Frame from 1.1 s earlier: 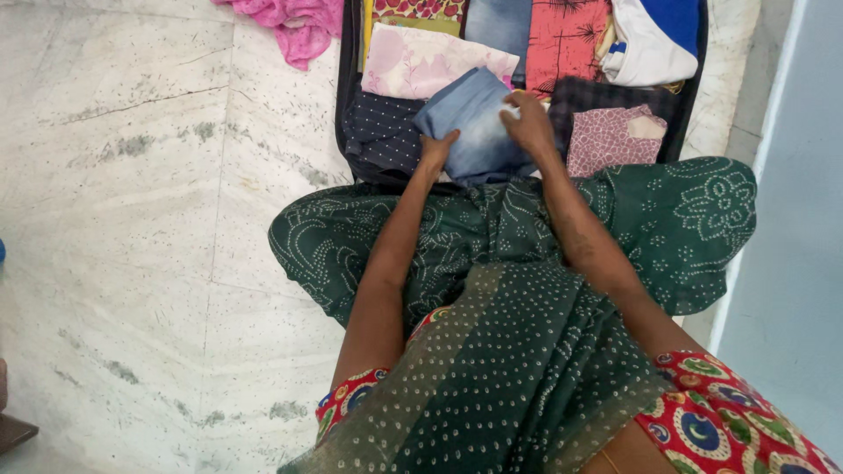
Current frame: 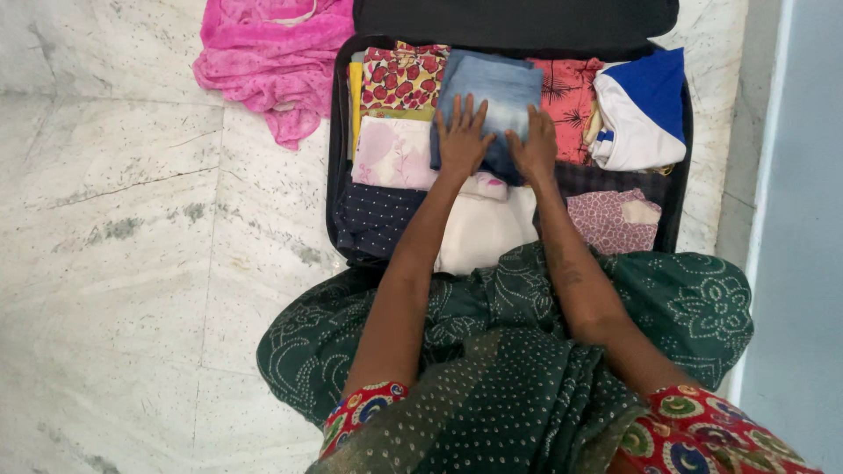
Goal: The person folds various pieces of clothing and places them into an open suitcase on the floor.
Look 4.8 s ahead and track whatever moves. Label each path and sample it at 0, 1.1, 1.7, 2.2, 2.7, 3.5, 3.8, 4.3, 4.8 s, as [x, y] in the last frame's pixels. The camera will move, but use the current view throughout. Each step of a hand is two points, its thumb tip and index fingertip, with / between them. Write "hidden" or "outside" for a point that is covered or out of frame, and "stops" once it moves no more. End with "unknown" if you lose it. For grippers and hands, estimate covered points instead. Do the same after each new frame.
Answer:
folded blue jeans: [489, 113] [473, 111] [489, 99] [492, 92] [489, 110] stops
left hand: [493, 132]/[480, 93] [415, 209]/[412, 185] [415, 238]/[407, 204] [420, 243]/[413, 203] [470, 102]/[479, 73] [466, 118]/[480, 83] [465, 147]/[479, 100] [445, 159]/[456, 128] [489, 135]/[482, 99]
right hand: [506, 130]/[531, 101] [516, 157]/[525, 134] [525, 111]/[541, 107] [506, 109]/[539, 79] [486, 142]/[502, 69] [501, 167]/[509, 99] [504, 154]/[502, 103] [494, 187]/[504, 124] [485, 143]/[505, 108]

